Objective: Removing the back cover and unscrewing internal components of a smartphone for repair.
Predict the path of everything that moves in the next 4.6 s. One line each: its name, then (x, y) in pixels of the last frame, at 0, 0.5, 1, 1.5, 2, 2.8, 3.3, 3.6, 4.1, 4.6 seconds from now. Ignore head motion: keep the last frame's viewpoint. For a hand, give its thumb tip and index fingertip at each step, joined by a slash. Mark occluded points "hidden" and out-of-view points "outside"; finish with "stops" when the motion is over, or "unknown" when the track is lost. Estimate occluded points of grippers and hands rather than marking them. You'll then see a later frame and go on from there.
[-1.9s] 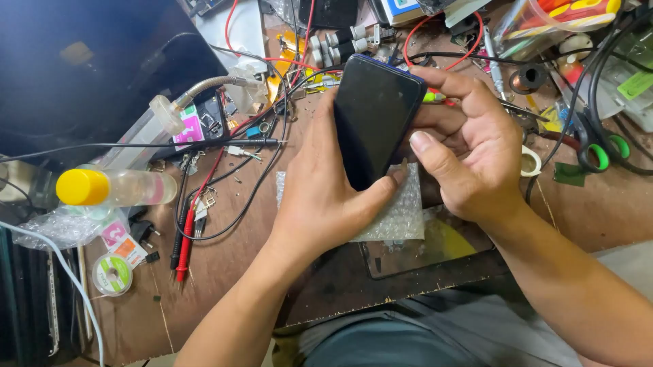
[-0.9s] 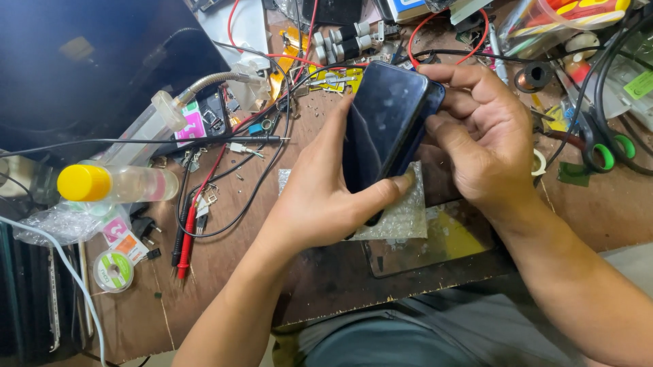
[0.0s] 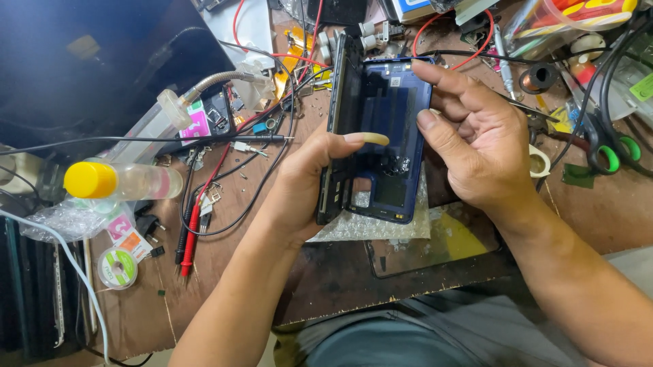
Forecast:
black smartphone body: (339, 127) (341, 133) (358, 146) (336, 138) (271, 115) (242, 104) (244, 105) (247, 105) (244, 110) (244, 111)
blue phone back cover: (390, 141) (399, 135) (415, 133) (427, 123) (460, 82) (392, 66) (379, 88) (377, 98) (386, 119) (362, 96)
left hand: (349, 142)/(385, 137) (354, 127)/(389, 97) (352, 145)/(384, 151) (340, 141)/(361, 120) (268, 117)/(278, 58) (206, 100)/(237, 36) (206, 97)/(243, 42) (210, 99)/(251, 42) (211, 102)/(245, 55) (212, 100)/(241, 81)
right hand: (421, 115)/(416, 66) (419, 119)/(425, 59) (418, 123)/(438, 56) (432, 111)/(456, 42) (486, 69)/(531, 20) (433, 61)/(457, 42) (404, 107)/(416, 81) (416, 140)/(441, 50) (391, 153)/(383, 139) (383, 125)/(377, 122)

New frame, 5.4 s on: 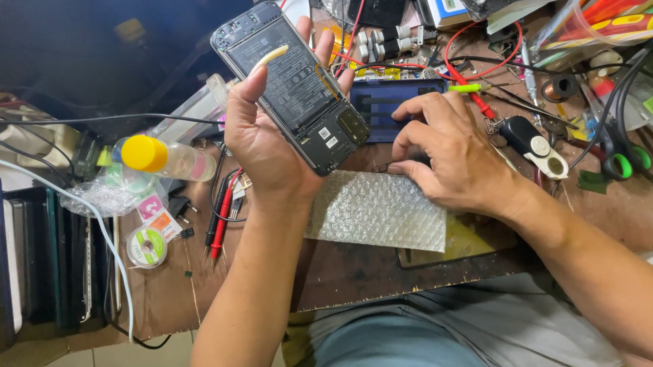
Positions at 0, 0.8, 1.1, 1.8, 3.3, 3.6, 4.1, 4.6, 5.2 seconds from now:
black smartphone body: (291, 88) (288, 88) (295, 90) (359, 111) (407, 108) (411, 111) (371, 207) (385, 197) (393, 185)
small black SIM tray: (388, 167) (414, 127) (407, 122) hidden hidden hidden (399, 105) stops
bubble wrap pouch: (377, 210) (378, 208) (378, 208) (378, 208) (378, 208) (378, 208) (378, 208) (379, 193) (392, 184)
left hand: (262, 73)/(291, 47) (259, 74)/(289, 41) (266, 76)/(290, 64) (319, 86)/(357, 41) (351, 82)/(368, 81) (352, 77)/(362, 91) (237, 85)/(253, 53) (372, 250)/(366, 209) (369, 203)/(362, 175)
right hand: (391, 168)/(402, 155) (418, 128)/(437, 127) (418, 121)/(434, 118) (397, 175)/(404, 136) (413, 150)/(456, 63) (414, 152)/(454, 68) (378, 241)/(397, 175) (397, 227)/(404, 158) (454, 138)/(466, 107)

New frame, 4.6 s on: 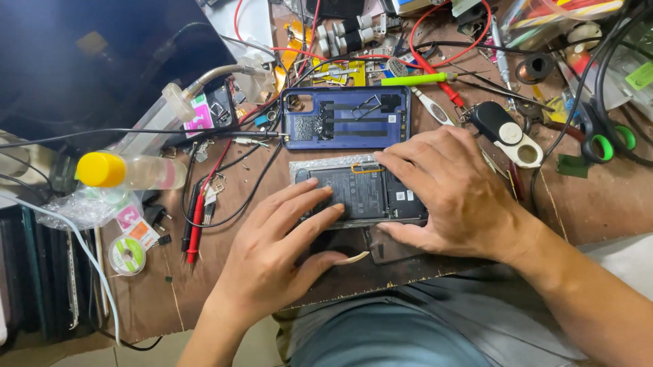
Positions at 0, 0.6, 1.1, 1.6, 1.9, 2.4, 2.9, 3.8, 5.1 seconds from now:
black smartphone body: (361, 196) (368, 184) (368, 184) (368, 184) (368, 184) (376, 179) stops
lime green screwdriver: (417, 80) (417, 80) (437, 77) (468, 57) (502, 58) (500, 78) (486, 83) (466, 101) (462, 110)
bubble wrap pouch: (357, 192) (373, 181) stops
left hand: (347, 252)/(338, 210) (340, 205)/(331, 177) (318, 111)/(318, 118) (342, 136)/(341, 135) (376, 169)/(365, 142) (403, 220)/(396, 177) (389, 219)/(398, 173) stops
right hand: (378, 225)/(379, 155) (431, 131)/(440, 97) (441, 80)/(447, 68) (514, 34)/(511, 33) (487, 73)/(518, 61) (463, 104)/(468, 89) (444, 106)/(541, 29) (427, 126)/(500, 62) (454, 130)/(504, 90)

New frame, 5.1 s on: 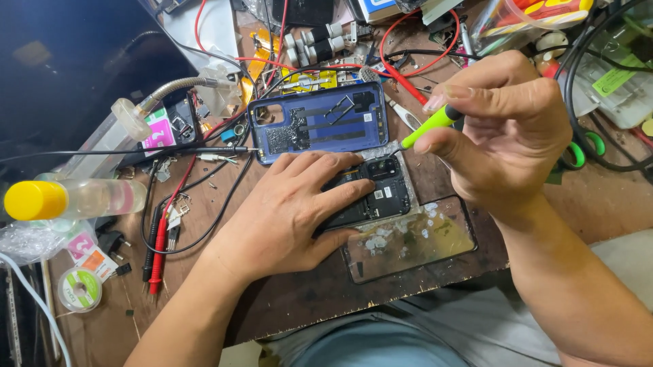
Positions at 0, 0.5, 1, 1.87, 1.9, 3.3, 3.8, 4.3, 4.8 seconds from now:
lime green screwdriver: (430, 125) (422, 123) (415, 128) (417, 122) (417, 123) (417, 122) (412, 116) (412, 122) (410, 131)
left hand: (360, 234)/(367, 187) (355, 235)/(369, 186) (359, 233)/(368, 188) (353, 238)/(368, 188) (353, 238)/(368, 188) (263, 161)/(243, 129) (201, 87)/(209, 104) (223, 107)/(224, 127) (233, 113)/(237, 132)
right hand: (422, 146)/(470, 105) (422, 124)/(450, 100) (426, 125)/(421, 102) (425, 130)/(429, 88) (421, 138)/(429, 90) (427, 118)/(428, 86) (417, 113)/(419, 76) (431, 98)/(424, 78) (413, 142)/(417, 101)

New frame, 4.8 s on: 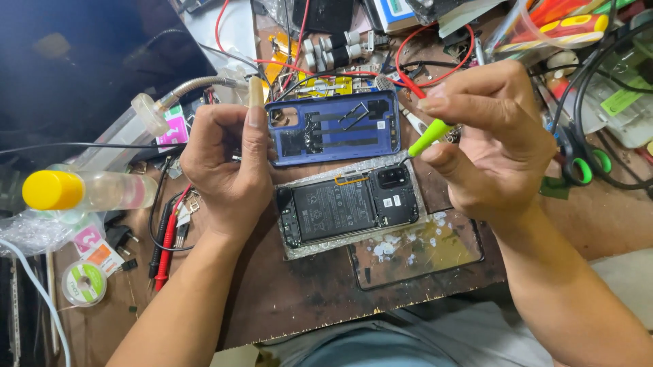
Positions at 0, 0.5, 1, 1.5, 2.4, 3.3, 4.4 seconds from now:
lime green screwdriver: (430, 137) (433, 126) (436, 129) (433, 124) (429, 129) (429, 124) (429, 121)
left hand: (253, 111)/(255, 131) (264, 112)/(265, 131) (268, 112)/(267, 128) (282, 117)/(279, 132) (289, 121)/(283, 134) (296, 123)/(292, 131) (300, 126)/(296, 134)
right hand: (433, 147)/(437, 107) (454, 111)/(441, 85) (440, 136)/(442, 95) (446, 112)/(442, 75) (436, 121)/(440, 92) (418, 138)/(436, 87) (418, 131)/(439, 82)

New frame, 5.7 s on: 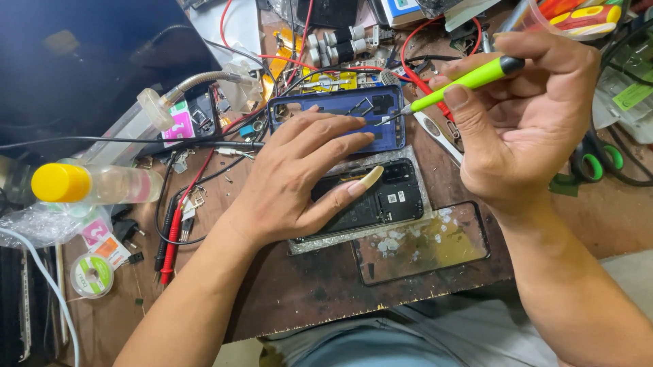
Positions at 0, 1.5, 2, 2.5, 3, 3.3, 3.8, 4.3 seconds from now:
lime green screwdriver: (456, 87) (444, 116) (441, 116) (421, 139) (413, 138) (420, 126) (417, 136) (421, 134)
left hand: (361, 182)/(372, 140) (310, 127)/(316, 136) (311, 128)/(314, 139) (317, 129)/(316, 140) (328, 131)/(322, 147) stops
right hand: (448, 84)/(511, 49) (429, 112)/(470, 77) (426, 116)/(463, 80) (425, 132)/(430, 116) (429, 137)/(414, 116) (441, 115)/(426, 92) (419, 153)/(416, 116) (430, 132)/(427, 115)

